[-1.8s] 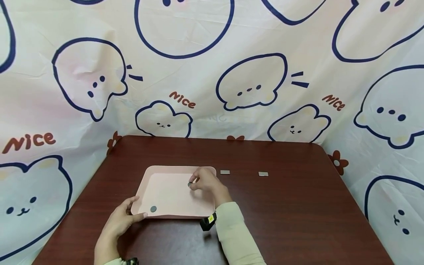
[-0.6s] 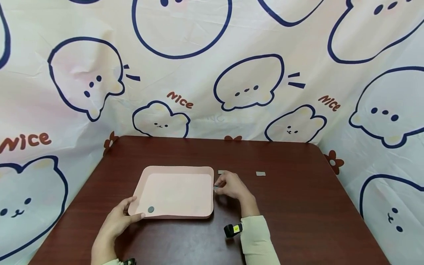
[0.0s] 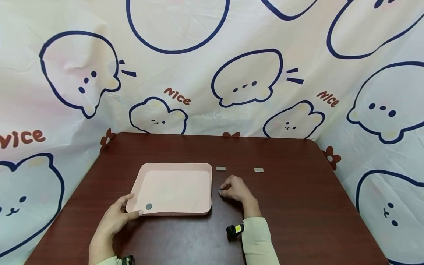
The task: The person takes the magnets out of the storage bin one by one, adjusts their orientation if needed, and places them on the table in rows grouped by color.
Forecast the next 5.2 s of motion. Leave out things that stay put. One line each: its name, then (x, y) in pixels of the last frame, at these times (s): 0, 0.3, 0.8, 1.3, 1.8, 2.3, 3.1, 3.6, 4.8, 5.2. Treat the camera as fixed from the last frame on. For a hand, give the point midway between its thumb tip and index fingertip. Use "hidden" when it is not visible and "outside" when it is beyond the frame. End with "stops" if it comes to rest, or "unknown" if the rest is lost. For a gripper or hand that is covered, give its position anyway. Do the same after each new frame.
right hand: (216, 192) (216, 193) (216, 193) (209, 185) (192, 179) (174, 181) (148, 197) (146, 203) (146, 209) (149, 207)

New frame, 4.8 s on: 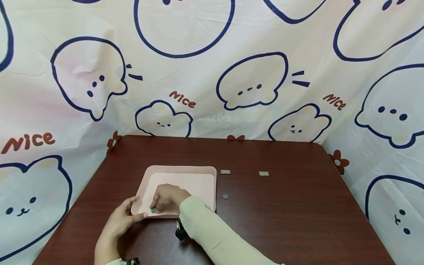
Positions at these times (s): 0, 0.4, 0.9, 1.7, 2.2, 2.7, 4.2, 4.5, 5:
dark gray round magnet: (154, 210) (156, 208) (161, 205) (175, 201) (191, 196) (205, 195) (252, 194) (258, 194) (267, 194)
right hand: (151, 211) (154, 209) (158, 205) (171, 202) (186, 197) (201, 196) (247, 195) (254, 195) (263, 195)

